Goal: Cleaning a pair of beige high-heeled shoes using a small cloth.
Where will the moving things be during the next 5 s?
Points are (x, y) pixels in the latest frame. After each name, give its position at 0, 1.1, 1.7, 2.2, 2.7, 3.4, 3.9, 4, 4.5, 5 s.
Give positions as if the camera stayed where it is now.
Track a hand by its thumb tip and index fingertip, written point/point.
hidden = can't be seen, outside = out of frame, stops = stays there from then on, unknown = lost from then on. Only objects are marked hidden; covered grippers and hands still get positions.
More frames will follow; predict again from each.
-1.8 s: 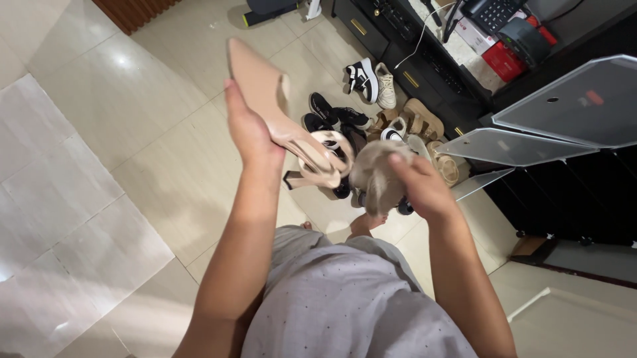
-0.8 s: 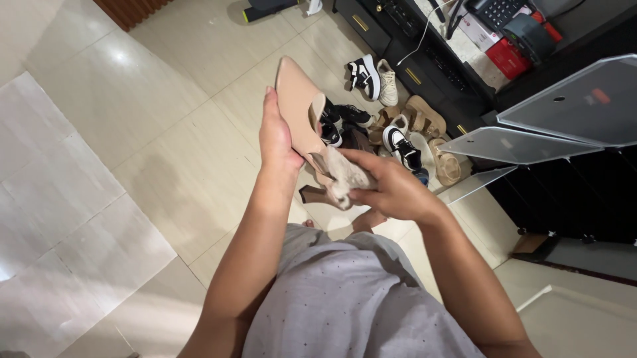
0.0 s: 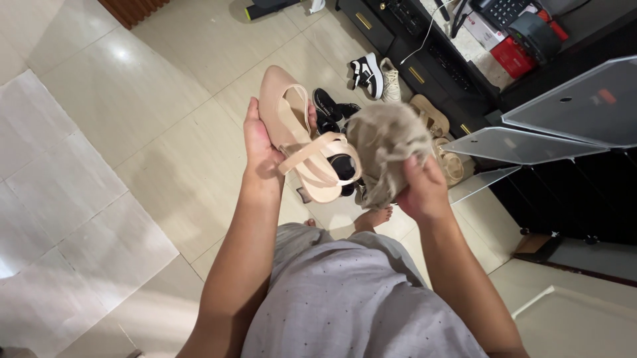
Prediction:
beige high-heeled shoe: (299, 137) (293, 122) (323, 126) (362, 159) (293, 121) (305, 139) (328, 120) (328, 121) (299, 117) (300, 125)
small grey-beige cloth: (385, 147) (364, 182) (430, 107) (380, 87) (375, 152) (355, 188) (389, 144) (392, 140) (408, 139) (353, 175)
left hand: (254, 97)/(301, 94) (234, 92)/(264, 72) (296, 97)/(308, 93) (362, 138)/(361, 133) (231, 86)/(271, 64) (237, 106)/(299, 69) (254, 122)/(311, 108) (290, 130)/(325, 118) (321, 120)/(320, 113) (325, 135)/(324, 125)
right hand: (412, 158)/(396, 138) (358, 181)/(361, 169) (453, 119)/(448, 98) (388, 87)/(375, 78) (400, 133)/(372, 129) (350, 153)/(339, 157) (395, 123)/(376, 131) (405, 118)/(389, 120) (452, 120)/(413, 106) (355, 157)/(355, 146)

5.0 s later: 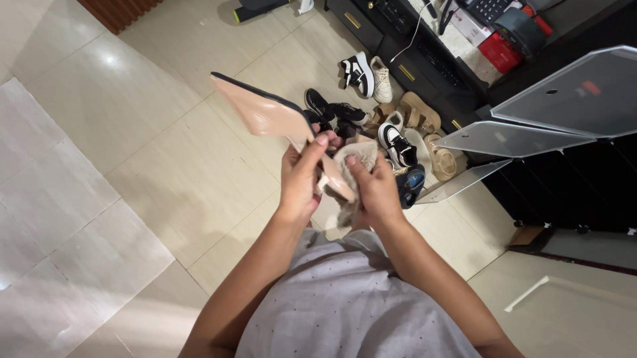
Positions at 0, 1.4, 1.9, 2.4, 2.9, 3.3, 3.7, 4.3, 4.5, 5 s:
beige high-heeled shoe: (294, 129) (336, 138) (382, 166) (381, 166) (366, 138) (382, 145) (432, 168) (416, 138) (396, 128) (397, 187)
small grey-beige cloth: (348, 177) (435, 183) (418, 194) (489, 200) (417, 200) (433, 182) (444, 152) (426, 218) (450, 181) (417, 144)
left hand: (319, 139)/(317, 129) (326, 128)/(348, 123) (383, 162)/(418, 175) (376, 153)/(416, 158) (385, 154)/(384, 133) (406, 162)/(405, 169) (453, 188)/(447, 168) (429, 166)/(398, 135) (407, 157)/(392, 144) (410, 190)/(405, 187)
right hand: (350, 160)/(349, 148) (498, 164)/(452, 145) (422, 181)/(416, 165) (539, 208)/(518, 161) (409, 206)/(421, 180) (431, 177)/(435, 167) (431, 173)/(447, 159) (437, 165)/(420, 176) (508, 166)/(479, 157) (411, 163)/(428, 122)

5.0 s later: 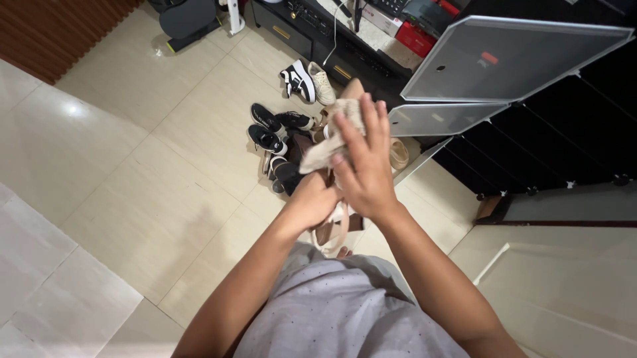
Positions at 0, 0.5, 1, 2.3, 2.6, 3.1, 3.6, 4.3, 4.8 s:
beige high-heeled shoe: (336, 179) (348, 178) (351, 185) (308, 146) (310, 145) (355, 175) (353, 182) (349, 167) (299, 123)
small grey-beige cloth: (336, 134) (357, 116) (367, 126) (348, 150) (382, 157) (396, 119) (418, 148) (401, 172) (385, 176)
left hand: (347, 180)/(346, 178) (354, 201)/(344, 199) (352, 207)/(346, 209) (312, 166)/(324, 174) (320, 170)/(302, 155) (350, 203)/(329, 180) (325, 200)/(326, 168) (326, 190)/(322, 156) (325, 140)/(301, 132)
right hand: (337, 154)/(341, 112) (378, 106)/(371, 94) (373, 113)/(374, 126) (347, 160)/(337, 160) (407, 154)/(399, 139) (396, 129)/(411, 102) (427, 135)/(421, 134) (406, 164)/(404, 168) (414, 163)/(391, 151)

